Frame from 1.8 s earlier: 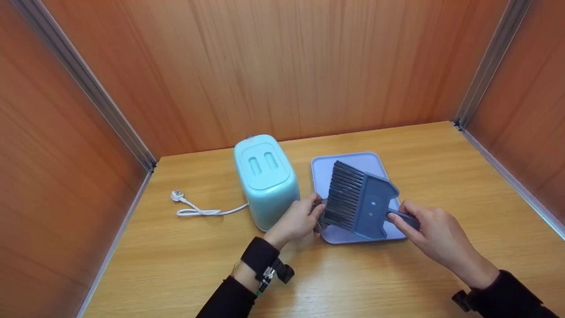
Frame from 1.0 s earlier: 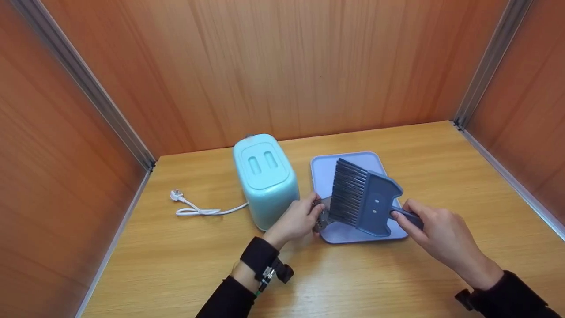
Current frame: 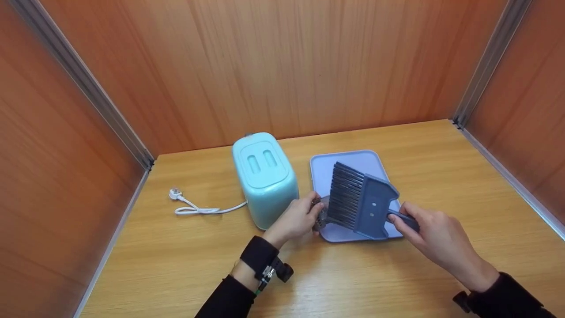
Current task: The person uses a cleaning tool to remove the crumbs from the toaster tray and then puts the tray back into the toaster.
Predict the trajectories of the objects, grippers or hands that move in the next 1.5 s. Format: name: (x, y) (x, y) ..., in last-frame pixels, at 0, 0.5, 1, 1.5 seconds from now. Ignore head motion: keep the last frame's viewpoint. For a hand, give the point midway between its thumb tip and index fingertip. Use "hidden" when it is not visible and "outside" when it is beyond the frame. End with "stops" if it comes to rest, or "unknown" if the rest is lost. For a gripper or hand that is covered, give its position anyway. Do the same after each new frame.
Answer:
blue hand brush: hidden (362, 203) (386, 195) (396, 182)
metal toaster crumb tray: hidden (324, 211) (339, 205) (340, 205)

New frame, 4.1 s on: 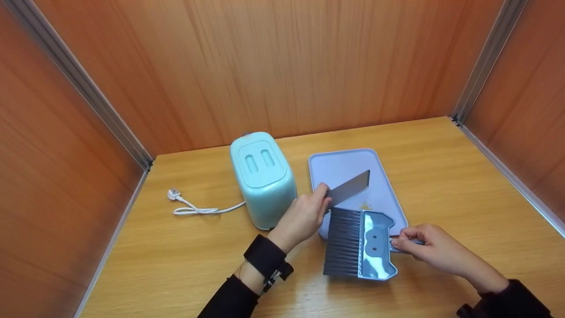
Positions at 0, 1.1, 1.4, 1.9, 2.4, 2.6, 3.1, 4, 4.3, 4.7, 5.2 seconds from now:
blue hand brush: (362, 245) (381, 219) (385, 216) (383, 212) (380, 218) (382, 220) (399, 176) (394, 186) (400, 177) (396, 182) (399, 182)
right hand: (397, 248) (411, 231) (417, 230) (415, 229) (413, 231) (414, 231) (423, 202) (420, 208) stops

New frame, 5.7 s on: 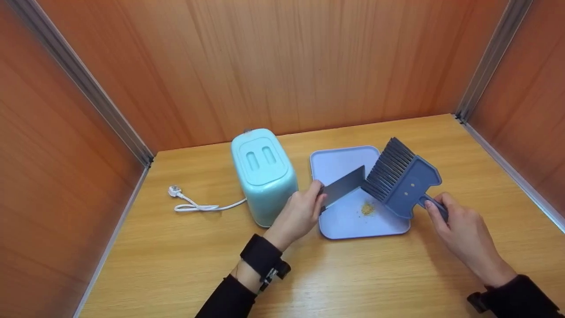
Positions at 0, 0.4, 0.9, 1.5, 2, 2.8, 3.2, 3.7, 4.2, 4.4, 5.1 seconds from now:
blue hand brush: (403, 180) (407, 179) (403, 181) (405, 181) (404, 182) (405, 179) (404, 182) (403, 183) (378, 212) (380, 204) (381, 208)
right hand: (427, 205) (432, 206) (425, 207) (429, 207) (427, 208) (428, 206) (426, 208) (427, 210) (414, 226) stops

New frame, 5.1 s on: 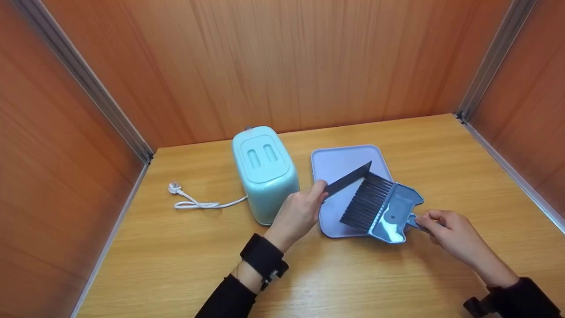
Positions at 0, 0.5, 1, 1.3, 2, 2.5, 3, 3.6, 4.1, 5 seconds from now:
blue hand brush: (381, 208) (381, 209) (379, 211) (375, 217) (378, 213) (372, 224) (372, 224) (382, 206) (382, 207) (370, 225)
right hand: (414, 225) (416, 227) (411, 228) (409, 232) (411, 229) (406, 236) (407, 236) (415, 225) (414, 225) (403, 237)

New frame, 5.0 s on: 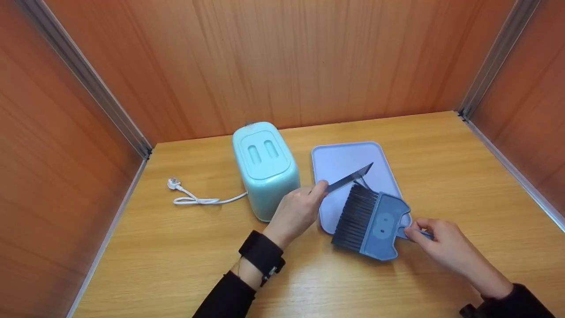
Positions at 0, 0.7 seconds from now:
blue hand brush: (371, 223) (380, 183)
metal toaster crumb tray: (349, 178) (328, 188)
right hand: (404, 235) (407, 212)

